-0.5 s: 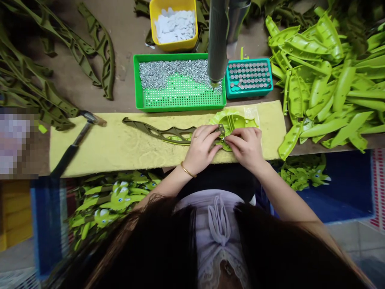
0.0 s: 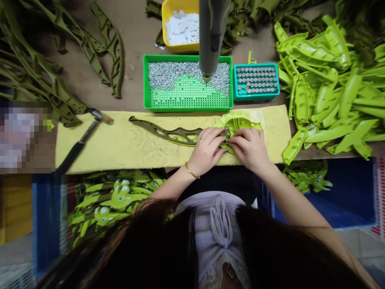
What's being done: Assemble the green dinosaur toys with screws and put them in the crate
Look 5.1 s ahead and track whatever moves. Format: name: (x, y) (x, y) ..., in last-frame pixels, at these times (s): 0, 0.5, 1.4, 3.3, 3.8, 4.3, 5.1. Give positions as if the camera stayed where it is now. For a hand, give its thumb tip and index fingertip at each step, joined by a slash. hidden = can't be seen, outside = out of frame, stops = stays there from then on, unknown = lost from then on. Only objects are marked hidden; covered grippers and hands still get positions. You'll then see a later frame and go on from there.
olive lattice bow limb: (176, 132) (177, 133) (175, 135) (167, 126) (167, 126) (167, 126) (172, 122)
green dinosaur shell with blue eye: hidden hidden hidden hidden outside (231, 161) (232, 127)
left hand: (226, 149)/(227, 141) (233, 148)/(229, 147) (234, 139)/(228, 144) unknown
right hand: (230, 142)/(229, 142) (243, 144)/(239, 140) (235, 151)/(234, 149) outside outside (269, 187)/(267, 149) (243, 141)/(243, 115)

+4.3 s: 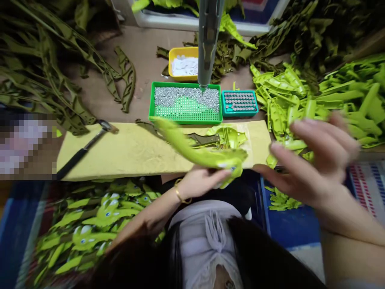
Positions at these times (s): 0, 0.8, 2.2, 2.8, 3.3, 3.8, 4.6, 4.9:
olive lattice bow limb: (189, 137) (171, 133) (150, 143) (130, 140) (156, 140) (150, 147) (162, 142) (155, 138)
green dinosaur shell with blue eye: (220, 160) (222, 134) (213, 132) (235, 121) (216, 141) (222, 135) (224, 141) (225, 136)
olive lattice bow limb: hidden hidden hidden hidden hidden (365, 112) (316, 121) (319, 92)
left hand: (222, 163)/(223, 156) (176, 147)/(171, 146) (195, 142)/(197, 132) (177, 140)/(186, 127) (194, 145)/(206, 127) (223, 145)/(223, 131) (227, 151)/(227, 133) (228, 144)/(229, 126)
right hand: (245, 171)/(240, 141) (231, 146)/(230, 124) (233, 140)/(230, 128) (200, 130)/(197, 119) (332, 68)/(335, 69) outside (253, 138)/(242, 130) (243, 137)/(237, 129)

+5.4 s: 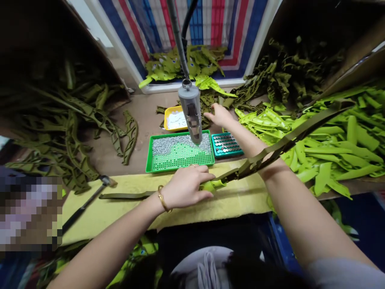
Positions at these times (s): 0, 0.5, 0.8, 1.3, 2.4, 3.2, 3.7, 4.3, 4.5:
olive lattice bow limb: (137, 196) (122, 205) (133, 205) (143, 205) (173, 200) (169, 202) (156, 207) (142, 197) (141, 196)
green dinosaur shell with blue eye: (209, 185) (209, 170) (214, 171) (214, 179) (206, 183) (200, 186) (201, 200) (186, 201) (184, 203)
olive lattice bow limb: (283, 144) (259, 114) (263, 126) (276, 135) (275, 142) (268, 146) (260, 150) (241, 164) (241, 163)
olive grip sleeve: hidden (286, 126) (233, 165) (237, 171) (247, 171) (239, 174) (233, 175) (211, 191) (211, 193)
lime green curved limb cover: hidden hidden hidden hidden (270, 181) (255, 163) (250, 165) hidden hidden
left hand: (213, 197)/(214, 181) (215, 174)/(213, 163) (220, 175)/(218, 164) (224, 187)/(222, 173) (248, 178)/(246, 168) (241, 183)/(243, 161) (243, 185)/(241, 176) (230, 177)/(227, 182) (232, 187)/(224, 186)
right hand: (210, 116)/(213, 112) (266, 138)/(269, 135) (223, 175)/(229, 169) (221, 183)/(225, 170) (280, 174)/(268, 169) (245, 171)/(243, 167) (290, 148)/(283, 149) (238, 184)/(228, 175) (237, 183)/(227, 175)

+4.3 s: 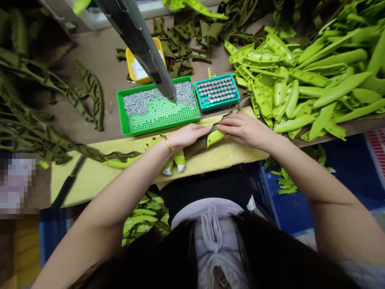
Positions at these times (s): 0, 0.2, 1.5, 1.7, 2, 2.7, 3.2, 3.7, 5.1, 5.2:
olive lattice bow limb: (111, 156) (110, 155) (101, 159) (103, 162) (91, 158) (81, 147) (78, 146) (83, 146) (78, 147) (79, 147)
green dinosaur shell with blue eye: (168, 157) (167, 159) (170, 163) (172, 162) (147, 148) (136, 151) stops
olive lattice bow limb: (229, 113) (229, 113) (238, 107) (232, 108) (222, 115) (210, 120) (208, 120) (202, 126) (190, 130) (189, 129)
olive grip sleeve: (196, 147) (196, 149) (194, 149) (195, 152) (189, 150) (177, 146) (177, 146) (178, 146) (172, 147) (172, 147)
lime green curved limb cover: (218, 135) (217, 134) (224, 131) (224, 128) (217, 130) (193, 141) (191, 142) (199, 138) (190, 138) (189, 138)
gray hanging electric screwdriver: (140, 44) (140, 44) (140, 44) (140, 44) (140, 44) (177, 55) (169, 62) (233, 115) (193, 55) (193, 54)
left hand: (215, 129)/(214, 136) (218, 140)/(210, 141) (227, 137)/(219, 136) (213, 138)/(207, 141) (207, 141)/(205, 140) (184, 152)/(181, 140) (182, 153)/(181, 140) (183, 151)/(181, 140) (170, 151)/(176, 143) (170, 151)/(176, 143)
right hand: (225, 136)/(214, 129) (224, 136)/(213, 129) (238, 118)/(239, 132) (207, 140)/(215, 148) (199, 147)/(209, 156) (147, 81)/(149, 65) (146, 78)/(148, 70) (206, 117)/(208, 104) (164, 72)/(171, 63) (165, 73)/(172, 63)

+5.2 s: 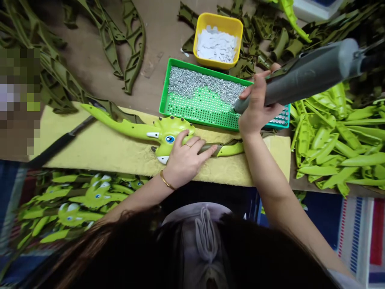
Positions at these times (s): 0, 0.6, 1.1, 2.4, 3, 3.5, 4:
olive lattice bow limb: (114, 112) (115, 113) (114, 113) (113, 111) (110, 109) (106, 114) (111, 117)
olive lattice bow limb: (237, 140) (233, 142) hidden hidden (253, 139) hidden hidden
olive grip sleeve: (209, 149) (213, 150) (214, 151) (214, 150) (206, 149) (199, 151) (202, 155)
lime green curved limb cover: (233, 149) (227, 151) (224, 152) (225, 152) (225, 151) hidden hidden
gray hanging electric screwdriver: (298, 79) (310, 157) (299, 148) (289, 136) (268, 70) (258, 156) (272, 156)
left hand: (207, 153)/(215, 147) (209, 153)/(212, 147) (210, 153)/(211, 146) (210, 153)/(212, 145) (162, 151)/(156, 147) (169, 152)/(160, 148) (172, 154)/(164, 150)
right hand: (256, 80)/(259, 70) (270, 156)/(290, 129) (248, 144)/(261, 117) (233, 137)/(249, 109) (228, 81)/(233, 75) (209, 167)/(224, 126) (215, 154)/(226, 114)

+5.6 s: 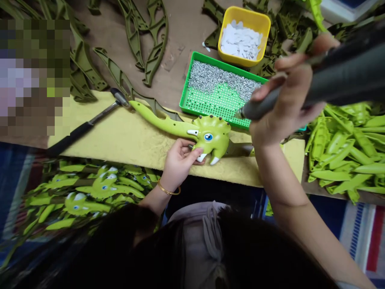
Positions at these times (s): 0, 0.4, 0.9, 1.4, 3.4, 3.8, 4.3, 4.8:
green dinosaur shell with blue eye: (208, 136) (208, 137) (209, 137) (210, 137) (210, 144) (216, 142) stops
olive lattice bow limb: hidden (279, 139) hidden hidden (271, 143) (280, 146) (282, 147) (288, 154)
lime green curved limb cover: hidden hidden hidden hidden (269, 153) (276, 154) (277, 155) (279, 161)
gray hanging electric screwdriver: (322, 79) (309, 59) (293, 101) (267, 173) (265, 92) (271, 51) (264, 52) (260, 52)
left hand: (205, 150)/(193, 147) (205, 149)/(194, 147) (209, 163)/(196, 147) (208, 162)/(195, 147) (211, 162)/(202, 149) (211, 164)/(206, 150) (168, 127)/(155, 124) (170, 123)/(163, 120)
right hand: (283, 81)/(293, 59) (262, 70)/(275, 53) unknown

